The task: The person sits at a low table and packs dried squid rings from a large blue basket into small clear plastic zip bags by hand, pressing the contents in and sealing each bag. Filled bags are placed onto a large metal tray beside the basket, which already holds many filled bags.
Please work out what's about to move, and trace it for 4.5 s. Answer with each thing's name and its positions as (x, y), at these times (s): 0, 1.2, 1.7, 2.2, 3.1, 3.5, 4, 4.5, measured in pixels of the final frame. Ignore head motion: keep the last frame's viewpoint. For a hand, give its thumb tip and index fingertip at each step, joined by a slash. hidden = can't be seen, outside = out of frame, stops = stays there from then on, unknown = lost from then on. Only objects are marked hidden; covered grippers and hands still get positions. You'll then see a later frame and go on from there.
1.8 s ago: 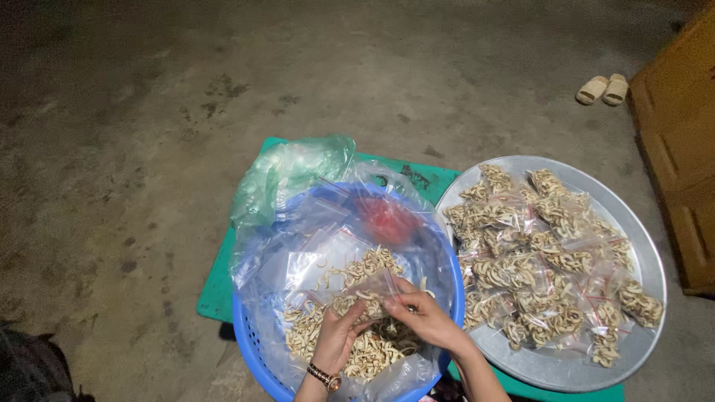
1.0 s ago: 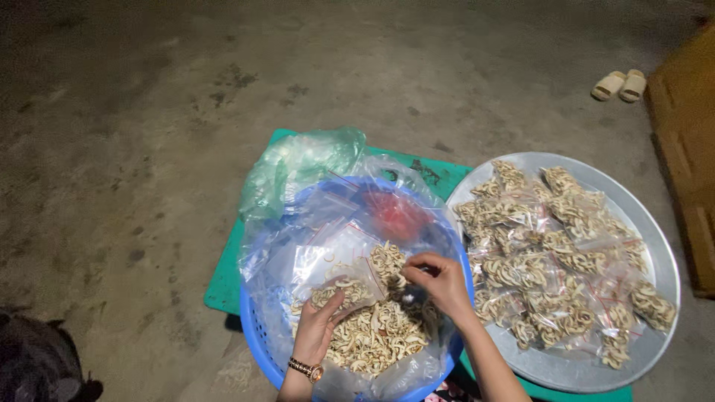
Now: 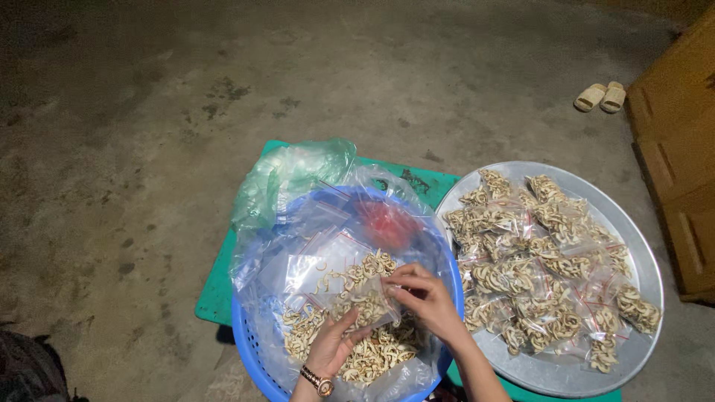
small clear zip bag: (363, 304) (374, 309) (370, 302) (380, 309) (622, 310) (617, 302) (607, 297) (607, 297)
left hand: (353, 309)/(355, 295) (374, 320)/(376, 304) (356, 304)/(361, 298) (345, 294)/(367, 292) (352, 290)/(361, 279) (352, 295)/(360, 284) (340, 293)/(347, 282) (316, 290)/(311, 257)
right hand: (391, 296)/(386, 282) (393, 298)/(389, 294) (404, 295)/(395, 298) (403, 309)/(401, 315) (626, 326)/(622, 327) (593, 304)/(584, 311) (591, 325)/(574, 336) (406, 301)/(410, 310)

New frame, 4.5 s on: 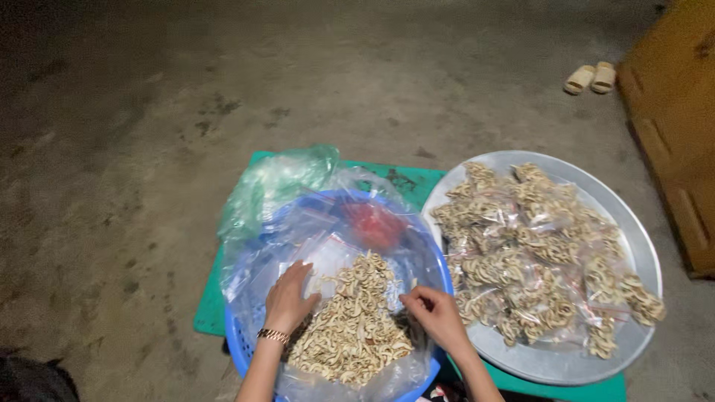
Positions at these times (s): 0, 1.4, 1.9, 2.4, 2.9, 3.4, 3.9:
small clear zip bag: hidden (365, 301) (366, 301) (371, 305) (374, 306) (346, 304) (335, 303)
left hand: (315, 295)/(308, 262) (376, 326)/(357, 266) (382, 323)/(362, 266) (395, 330)/(366, 272) (393, 333)/(370, 277) (369, 315)/(345, 282) (358, 314)/(331, 277)
right hand: (405, 299)/(410, 308) (371, 300)/(373, 301) (378, 298)/(380, 300) (385, 299)/(381, 297) (388, 300)/(384, 288) (380, 301)/(380, 291) (405, 340)/(382, 318)

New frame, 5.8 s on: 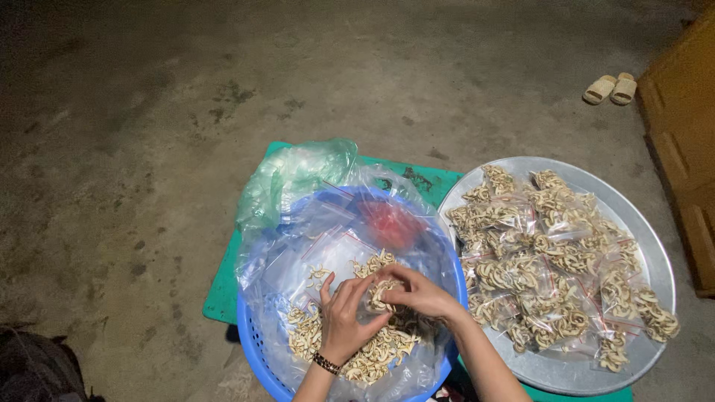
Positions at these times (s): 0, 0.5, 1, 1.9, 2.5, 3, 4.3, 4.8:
small clear zip bag: (377, 301) (376, 307) (375, 310) (353, 302) (366, 304) (369, 299) (365, 300) (364, 299)
handful of dried squid rings: hidden hidden hidden (391, 293) (379, 294) (380, 288) (374, 291) (374, 290)
left hand: (391, 316)/(372, 276) (395, 322)/(374, 275) (393, 323)/(380, 289) (377, 311)/(349, 274) (378, 317)/(362, 269) (389, 314)/(367, 269) (378, 312)/(352, 265) (378, 313)/(353, 267)
right hand: (383, 296)/(379, 272) (377, 304)/(377, 287) (371, 309)/(375, 290) (399, 308)/(394, 284) (383, 304)/(377, 273) (386, 307)/(380, 262) (381, 297)/(379, 282) (375, 297)/(373, 280)

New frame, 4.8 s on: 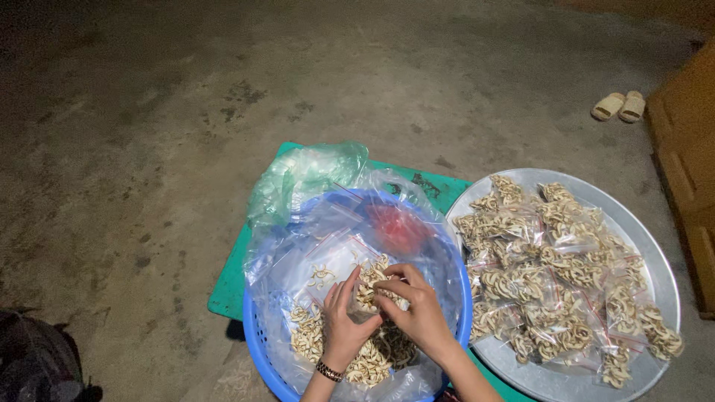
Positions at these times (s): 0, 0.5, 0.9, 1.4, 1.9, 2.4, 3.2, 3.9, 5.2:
small clear zip bag: (366, 303) (371, 304) (374, 304) (374, 295) (360, 296) (344, 287) (362, 305) (364, 300) (379, 302)
left hand: (379, 317)/(357, 270) (380, 315)/(361, 267) (381, 308)/(362, 267) (373, 306)/(352, 268) (358, 302)/(352, 282) (336, 293)/(334, 280) (356, 313)/(348, 291) (362, 312)/(358, 286) (379, 300)/(375, 283)
right hand: (378, 301)/(377, 284) (377, 297)/(380, 288) (368, 317)/(371, 297) (400, 293)/(394, 283) (386, 304)/(378, 286) (389, 323)/(382, 282) (389, 292)/(386, 274) (382, 290)/(383, 266) (370, 296)/(361, 279)

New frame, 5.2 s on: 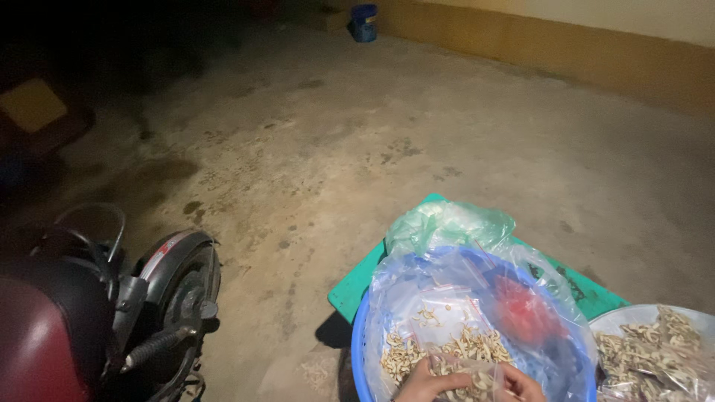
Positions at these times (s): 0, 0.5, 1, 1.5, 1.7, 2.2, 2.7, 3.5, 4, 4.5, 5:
small clear zip bag: (467, 381) (477, 382) (473, 379) (475, 370) (475, 364) (489, 391) (485, 387) (502, 388) (476, 375) (494, 363) (492, 368)
left hand: (467, 380)/(467, 362) (477, 381)/(472, 354) (259, 186)/(189, 199) (316, 235)/(252, 247) (454, 301)/(434, 260) outside/(493, 353) outside/(485, 362) outside/(483, 344) (459, 378)/(455, 368) (464, 352)/(481, 358) (464, 344)/(487, 361)
right hand: (463, 367)/(458, 345) (472, 381)/(473, 359) (475, 366)/(479, 352) (478, 359)/(477, 344) (481, 356)/(479, 337) (471, 369)/(474, 342) (464, 375)/(464, 353) (510, 359)/(513, 361) (519, 383)/(509, 374) (527, 383)/(526, 379) (521, 400)/(512, 395)

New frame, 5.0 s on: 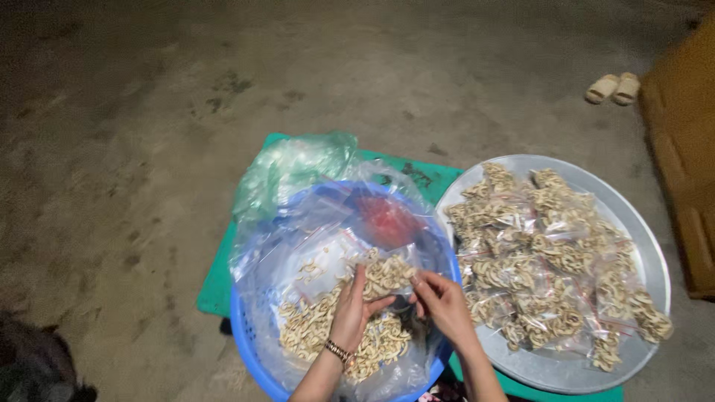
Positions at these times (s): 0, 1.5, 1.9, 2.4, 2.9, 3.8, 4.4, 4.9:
small clear zip bag: (385, 276) (602, 282) (602, 279) (612, 292) hidden hidden hidden hidden
small clear zip bag: hidden hidden hidden hidden (322, 243) (359, 282) (372, 286) (380, 288)
left hand: (358, 266)/(382, 267) (336, 284)/(346, 278) (319, 283)/(327, 278) (304, 266)/(298, 248) (319, 236)/(307, 219) (356, 282)/(346, 262) (371, 285)/(363, 257) (380, 282)/(370, 256)
right hand: (415, 283)/(409, 282) (575, 283)/(579, 282) (572, 291)/(594, 290) (398, 275)/(394, 271) (379, 272)/(378, 271) (360, 275)/(358, 260) (353, 281)/(357, 273) (369, 267)/(365, 267)

